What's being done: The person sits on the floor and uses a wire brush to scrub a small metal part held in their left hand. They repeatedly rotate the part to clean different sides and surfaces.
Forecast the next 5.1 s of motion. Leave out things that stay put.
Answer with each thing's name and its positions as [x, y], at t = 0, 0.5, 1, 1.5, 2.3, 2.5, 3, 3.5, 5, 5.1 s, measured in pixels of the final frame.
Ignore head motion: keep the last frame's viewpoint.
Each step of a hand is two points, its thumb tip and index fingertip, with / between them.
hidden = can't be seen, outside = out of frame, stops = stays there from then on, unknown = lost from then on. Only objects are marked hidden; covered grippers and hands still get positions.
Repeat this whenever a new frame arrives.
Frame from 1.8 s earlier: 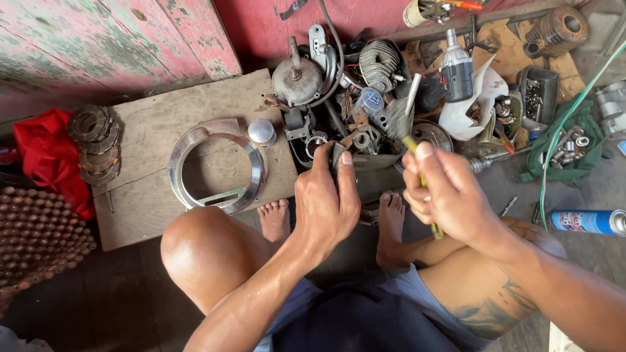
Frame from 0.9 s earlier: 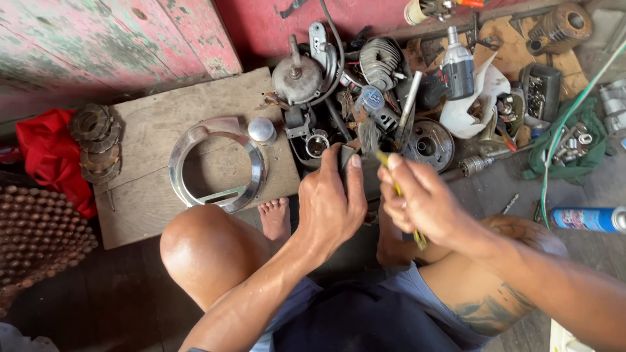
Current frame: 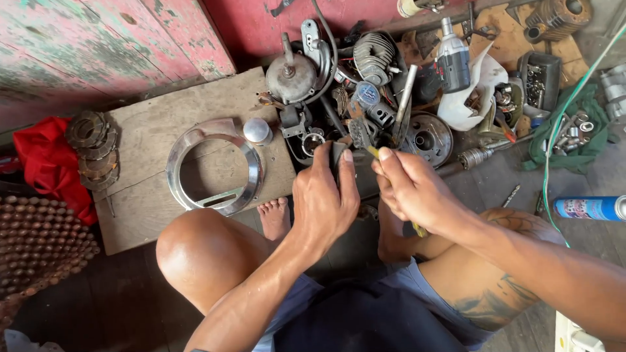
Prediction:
yellow-handled wire brush: [381, 164] [384, 168] [407, 157] [418, 151] [426, 165] [421, 166] [418, 171] [420, 173] [449, 141] [476, 117]
curved grey metal brake shoe: [339, 153] [339, 156] [336, 153] [350, 156] [363, 165] [366, 169] [368, 172] [374, 174] [365, 163] [360, 167]
left hand: [343, 155]/[336, 146] [342, 159]/[336, 151] [340, 157]/[338, 148] [343, 156]/[351, 148] [362, 174]/[360, 150] [365, 175]/[364, 151] [364, 180]/[363, 155] [374, 179]/[374, 155] [360, 166]/[362, 146] [355, 165]/[363, 152]
right hand: [382, 150]/[382, 181] [387, 163]/[390, 206] [412, 149]/[407, 183] [417, 161]/[414, 152] [422, 169]/[428, 167] [416, 168]/[417, 163] [414, 174]/[414, 172] [418, 177]/[415, 170] [446, 134]/[447, 138] [469, 113]/[471, 115]

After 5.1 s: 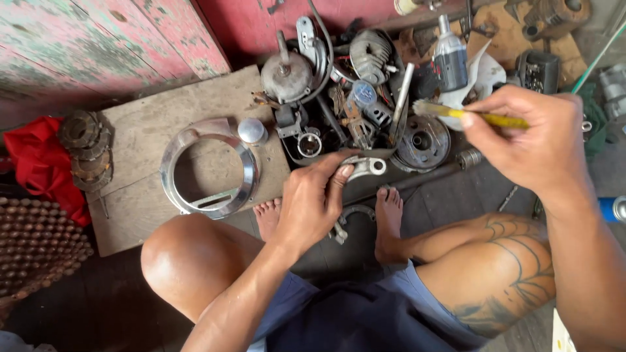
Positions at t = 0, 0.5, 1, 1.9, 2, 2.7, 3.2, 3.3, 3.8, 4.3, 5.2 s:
yellow-handled wire brush: [473, 116] [426, 153] [420, 174] [414, 164] [415, 164] [391, 178] [388, 176] [392, 167] [382, 178] [387, 165] [412, 150]
curved grey metal brake shoe: [354, 168] [356, 173] [353, 169] [351, 173] [351, 173] [343, 179] [344, 178] [344, 176] [344, 178] [342, 175] [351, 180]
left hand: [348, 166]/[357, 152] [349, 168]/[361, 180] [347, 160]/[358, 181] [344, 163]/[356, 185] [343, 165]/[357, 180] [332, 159]/[347, 176] [331, 157]/[350, 177] [330, 159]/[350, 171] [330, 159]/[347, 174] [327, 157]/[348, 176] [343, 161]/[366, 168]
right hand: [466, 112]/[468, 115] [415, 158]/[419, 153] [407, 175]/[411, 174] [404, 159]/[422, 162] [400, 161]/[418, 165] [375, 174]/[396, 180] [366, 177]/[388, 178] [375, 164]/[399, 169] [363, 179]/[385, 180] [367, 163]/[394, 167] [401, 150]/[421, 158]

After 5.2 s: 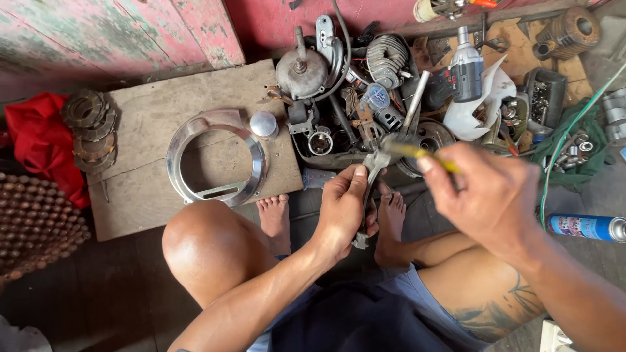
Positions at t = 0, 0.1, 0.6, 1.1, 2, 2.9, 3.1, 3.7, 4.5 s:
yellow-handled wire brush: [435, 160] [410, 182] [416, 170] [412, 178] [402, 185] [398, 188] [399, 190] [395, 201] [405, 188]
curved grey metal brake shoe: [369, 186] [366, 192] [364, 192] [363, 189] [362, 190] [361, 193] [360, 193] [356, 184] [357, 190]
left hand: [363, 166]/[385, 175] [362, 170]/[380, 187] [359, 167]/[382, 177] [357, 162]/[379, 185] [355, 162]/[368, 179] [328, 146]/[372, 176] [327, 144]/[380, 169] [328, 144]/[378, 160] [352, 145]/[385, 156]
right hand: [426, 159]/[443, 169] [398, 182]/[417, 184] [407, 168]/[428, 178] [397, 177]/[424, 188] [390, 188]/[416, 192] [386, 192]/[407, 198] [387, 195]/[407, 199] [387, 199]/[406, 203] [394, 192]/[411, 199]

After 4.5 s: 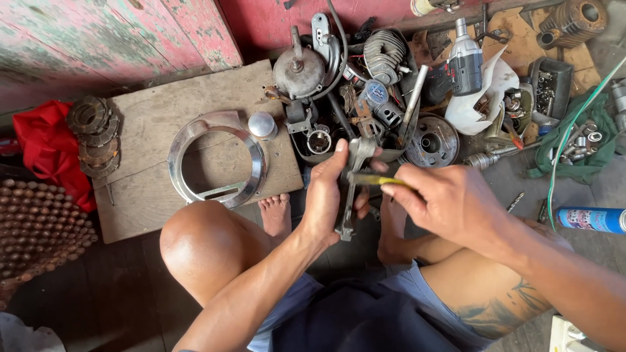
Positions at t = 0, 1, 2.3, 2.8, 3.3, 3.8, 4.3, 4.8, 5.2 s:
yellow-handled wire brush: [399, 183] [399, 207] [402, 179] [434, 163] [400, 171] [392, 167] [387, 160] [393, 161] [391, 165]
curved grey metal brake shoe: [351, 186] [352, 184] [324, 162] [377, 174] [356, 176] [348, 168] [350, 170] [348, 164] [353, 170]
left hand: [345, 141]/[380, 152] [349, 138]/[373, 156] [298, 156]/[311, 132] [382, 210]/[384, 177] [364, 181]/[368, 175] [357, 178]/[365, 176] [357, 180]/[365, 179] [357, 177]/[365, 178] [363, 180]/[367, 178]
right hand: [388, 187]/[405, 194] [386, 208]/[408, 219] [378, 183]/[372, 173] [450, 145]/[412, 140] [398, 175]/[403, 181] [395, 175]/[401, 179] [387, 161]/[396, 171] [394, 169]/[407, 173] [392, 172]/[405, 178]

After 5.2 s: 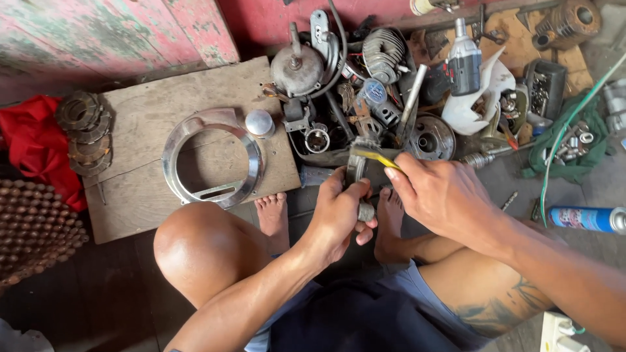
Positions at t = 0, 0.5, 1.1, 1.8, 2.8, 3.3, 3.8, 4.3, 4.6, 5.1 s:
yellow-handled wire brush: [393, 165] [397, 163] [392, 160] [401, 164] [395, 175] [398, 168] [412, 155] [408, 152] [407, 162] [402, 163]
curved grey metal brake shoe: [355, 170] [353, 166] [363, 172] [356, 168] [348, 167] [345, 160] [359, 162] [363, 165] [358, 162] [355, 163]
left hand: [365, 181]/[369, 178] [363, 175]/[368, 180] [373, 178]/[377, 178] [365, 179]/[367, 178] [358, 178]/[362, 179] [351, 173]/[342, 144] [368, 177]/[372, 174] [371, 179]/[373, 182] [368, 178]/[372, 176] [364, 177]/[367, 170]
right hand: [395, 173]/[408, 179] [398, 171]/[411, 178] [391, 167]/[407, 176] [401, 173]/[416, 179] [397, 186]/[408, 192] [399, 178]/[410, 187] [416, 166]/[426, 169] [413, 161]/[422, 167] [407, 173]/[420, 180] [400, 169]/[419, 183]

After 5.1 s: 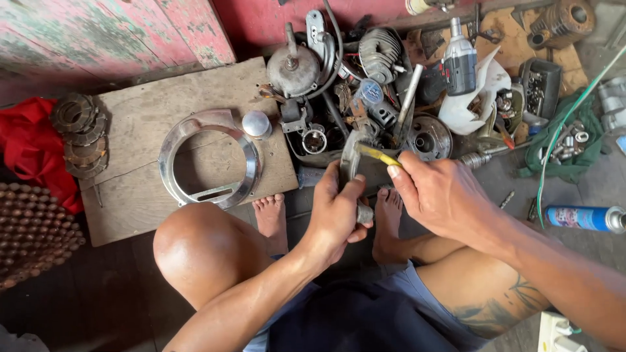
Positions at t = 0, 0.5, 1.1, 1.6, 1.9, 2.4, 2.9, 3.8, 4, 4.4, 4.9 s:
curved grey metal brake shoe: [349, 164] [336, 154] [353, 171] [361, 176] [356, 173] [338, 157] [352, 171] [344, 163] stops
left hand: [358, 178]/[361, 171] [345, 167]/[349, 160] [362, 184]/[365, 180] [368, 182]/[372, 176] [365, 181]/[371, 180] [341, 163]/[352, 165] [354, 176]/[365, 183] [347, 169]/[355, 178] stops
right hand: [393, 170]/[412, 183] [401, 162]/[416, 179] [405, 168]/[418, 184] [394, 170]/[407, 181] [398, 173]/[411, 186] [408, 170]/[422, 183] [393, 170]/[407, 178] [405, 173]/[416, 178] [402, 171]/[417, 177] [405, 177]/[419, 182] [387, 164]/[400, 171]

